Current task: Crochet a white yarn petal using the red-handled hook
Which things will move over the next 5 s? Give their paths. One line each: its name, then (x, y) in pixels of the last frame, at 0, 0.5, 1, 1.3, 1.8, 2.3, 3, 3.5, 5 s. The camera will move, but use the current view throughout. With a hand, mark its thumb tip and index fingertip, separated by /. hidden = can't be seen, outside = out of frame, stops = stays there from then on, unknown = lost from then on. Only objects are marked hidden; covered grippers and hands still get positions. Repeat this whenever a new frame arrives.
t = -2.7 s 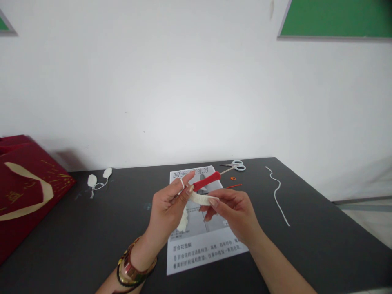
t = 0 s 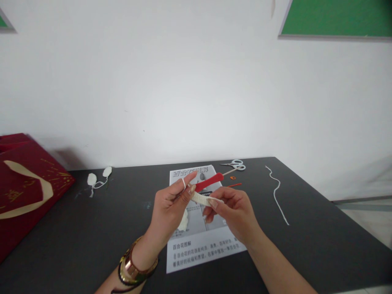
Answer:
red-handled crochet hook: (209, 182) (209, 182) (210, 182) (210, 182) (210, 182) (210, 183) (224, 190) (242, 194) (228, 197)
white crocheted petal in progress: (203, 199) (202, 199) (202, 200) (202, 200) (202, 200) (203, 199) (210, 205) (187, 194) (201, 197)
left hand: (193, 188)/(194, 173) (193, 189)/(194, 174) (194, 190)/(195, 175) (193, 189)/(194, 174) (193, 190)/(194, 175) (195, 190)/(195, 173) (204, 199)/(203, 175) (202, 193)/(205, 176) (198, 187)/(197, 172)
right hand: (209, 200)/(209, 204) (209, 200)/(211, 204) (207, 200)/(210, 203) (208, 200)/(209, 203) (208, 200)/(209, 202) (207, 199)/(207, 201) (229, 178)/(221, 186) (246, 185)/(232, 194) (205, 195)/(203, 202)

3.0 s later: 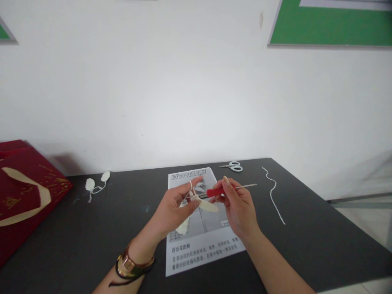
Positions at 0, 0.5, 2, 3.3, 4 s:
red-handled crochet hook: (219, 191) (236, 194) (223, 198) (228, 199) (231, 200)
white crocheted petal in progress: (206, 206) (184, 196) (197, 199) (202, 202) (204, 202)
left hand: (200, 200)/(200, 178) (199, 195)/(201, 179) (195, 189)/(194, 175) (196, 197)/(193, 171) (195, 198)/(190, 171)
right hand: (224, 179)/(217, 188) (240, 186)/(227, 195) (202, 197)/(200, 203) (208, 200)/(211, 205) (213, 200)/(212, 205)

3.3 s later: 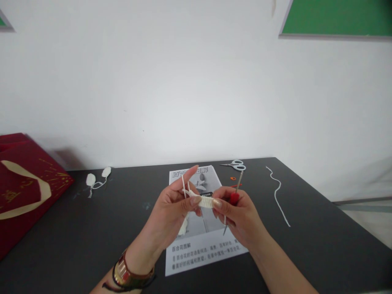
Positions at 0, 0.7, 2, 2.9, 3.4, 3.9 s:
right hand: (213, 200)/(215, 205) (217, 200)/(216, 205) (205, 199)/(202, 199) (209, 200)/(211, 205) stops

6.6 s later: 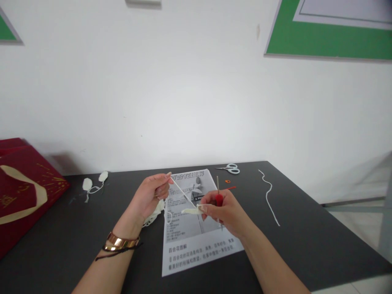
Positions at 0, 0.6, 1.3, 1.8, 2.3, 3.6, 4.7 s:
red-handled crochet hook: (219, 200) (219, 200) (219, 200) (219, 201) (222, 197) (240, 201) (218, 192)
white crocheted petal in progress: (194, 211) (195, 211) (196, 210) (196, 212) (198, 199) (203, 201) (199, 197)
left hand: (170, 175)/(171, 185) (170, 179)/(173, 177) (197, 195)/(205, 201) (199, 195)/(190, 206) (206, 202)/(206, 193) (202, 199)/(202, 198) (200, 191)/(201, 195)
right hand: (199, 206)/(202, 207) (199, 206)/(202, 208) (198, 206)/(201, 209) (196, 208)/(200, 209) (200, 198)/(200, 201) (250, 190)/(230, 198) (203, 193)/(205, 188)

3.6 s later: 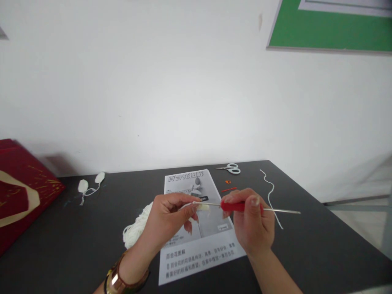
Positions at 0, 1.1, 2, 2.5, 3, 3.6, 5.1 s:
red-handled crochet hook: (241, 207) (217, 196) (224, 198) (221, 181) (220, 181) (217, 184) (219, 180)
white crocheted petal in progress: (201, 207) (197, 202) (195, 206) (193, 200) (194, 197) (192, 197) (199, 188)
left hand: (200, 204)/(201, 203) (198, 195)/(199, 199) (152, 176)/(156, 172) (158, 179)/(163, 172) (166, 170)/(169, 168) (154, 157)/(163, 151) (195, 187)/(184, 161)
right hand: (252, 196)/(231, 204) (202, 198)/(203, 192) (208, 200)/(210, 196) (203, 190)/(203, 187) (204, 187)/(206, 186) (202, 189)/(206, 187) (206, 182)/(204, 181)

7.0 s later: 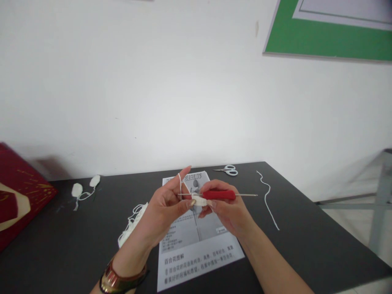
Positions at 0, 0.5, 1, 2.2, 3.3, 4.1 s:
red-handled crochet hook: (219, 195) (219, 195) (219, 195) (215, 195) (203, 197) (204, 195)
white crocheted petal in progress: (200, 201) (199, 201) (199, 202) (195, 202) (189, 206) (189, 204)
right hand: (207, 203)/(204, 191) (205, 203)/(204, 192) (204, 204)/(204, 193) (199, 203)/(201, 195) (192, 198)/(194, 198) (193, 202)/(192, 200)

